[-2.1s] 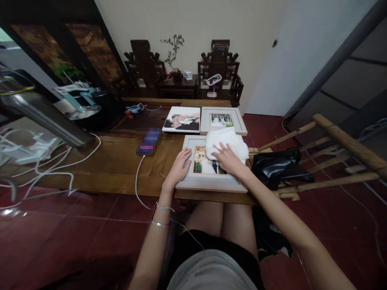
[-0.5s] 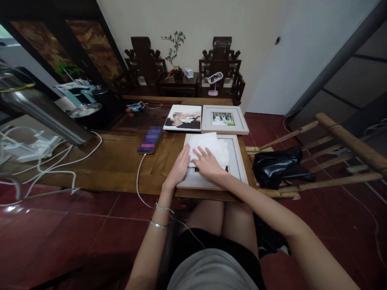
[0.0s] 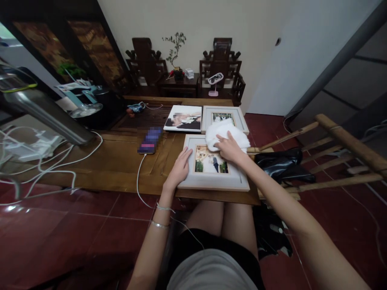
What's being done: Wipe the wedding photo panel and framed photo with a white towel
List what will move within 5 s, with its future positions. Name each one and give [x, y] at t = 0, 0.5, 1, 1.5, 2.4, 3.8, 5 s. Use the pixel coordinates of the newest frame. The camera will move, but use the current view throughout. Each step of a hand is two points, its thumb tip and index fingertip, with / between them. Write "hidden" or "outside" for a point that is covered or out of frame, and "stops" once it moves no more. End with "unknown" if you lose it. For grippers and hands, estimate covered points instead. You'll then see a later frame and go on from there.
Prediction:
white towel: [227, 136] [251, 177] [227, 133] [235, 175] [231, 162] [207, 165] [248, 170]
right hand: [223, 148]/[215, 147] [252, 197]/[233, 191] [227, 148]/[217, 144] [233, 196]/[217, 191] [228, 177]/[215, 174] [199, 186]/[191, 182] [247, 188]/[233, 186]

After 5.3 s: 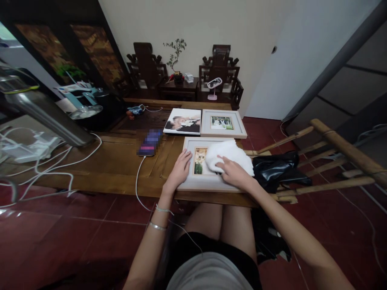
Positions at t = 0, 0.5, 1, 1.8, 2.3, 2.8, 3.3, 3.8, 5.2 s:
white towel: [229, 157] [227, 150] [225, 162] [227, 182] [226, 138] [227, 176] [224, 141] [223, 172] [244, 158]
right hand: [226, 173]/[215, 167] [222, 164]/[213, 159] [223, 179]/[210, 170] [229, 203]/[213, 199] [222, 152]/[213, 147] [225, 196]/[211, 192] [221, 154]/[211, 149] [219, 188]/[207, 186] [244, 170]/[232, 169]

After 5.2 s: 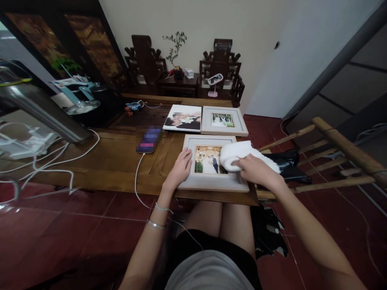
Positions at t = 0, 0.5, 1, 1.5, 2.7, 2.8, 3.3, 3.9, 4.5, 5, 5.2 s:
white towel: [245, 156] [209, 134] [244, 158] [231, 155] [231, 150] [232, 140] [233, 171] [229, 137] [229, 183] [230, 141] [228, 149]
right hand: [245, 169]/[233, 167] [206, 148]/[199, 147] [239, 175]/[228, 172] [228, 170]/[215, 163] [225, 161]/[216, 154] [227, 151]/[219, 143] [229, 190]/[216, 183] [222, 148]/[216, 140] [228, 207]/[212, 198] [225, 153]/[217, 146] [221, 163]/[212, 156]

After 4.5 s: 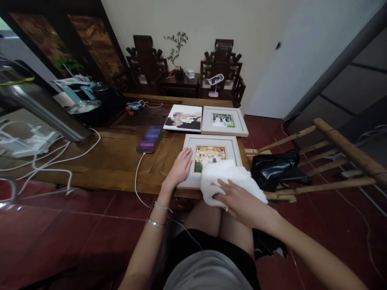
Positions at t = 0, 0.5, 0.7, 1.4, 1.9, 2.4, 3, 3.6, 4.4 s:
white towel: [229, 183] [230, 141] [228, 149] [207, 152] [199, 138] [239, 136] [249, 177] [208, 161] [229, 139]
right hand: [227, 207]/[211, 198] [225, 153]/[217, 146] [222, 163]/[212, 156] [200, 166]/[193, 163] [196, 149]/[190, 147] [235, 146]/[227, 145] [242, 195]/[231, 188] [197, 178]/[193, 176] [224, 148]/[220, 147]

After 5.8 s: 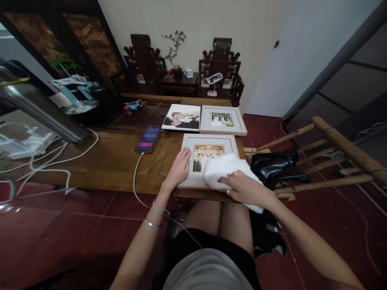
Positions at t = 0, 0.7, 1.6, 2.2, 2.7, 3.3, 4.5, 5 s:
white towel: [230, 176] [226, 142] [222, 137] [214, 168] [202, 134] [244, 147] [226, 176] [224, 137]
right hand: [228, 187]/[222, 187] [219, 155]/[212, 150] [217, 150]/[208, 146] [209, 185]/[197, 182] [198, 146]/[192, 147] [241, 161]/[233, 162] [220, 195]/[212, 195] [218, 150]/[211, 146]

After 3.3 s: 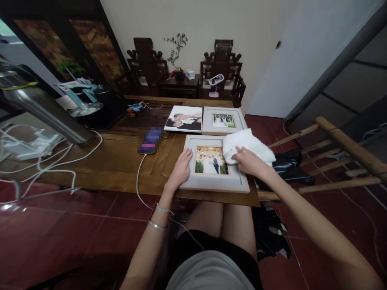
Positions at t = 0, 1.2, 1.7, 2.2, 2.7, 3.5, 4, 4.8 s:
white towel: [246, 148] [228, 178] [226, 138] [227, 177] [224, 138] [210, 171] [208, 137] [242, 178]
right hand: [244, 162]/[235, 163] [222, 197]/[214, 196] [220, 151]/[213, 147] [227, 197]/[210, 193] [218, 151]/[210, 145] [202, 193]/[194, 187] [205, 152]/[197, 149] [238, 190]/[228, 191]

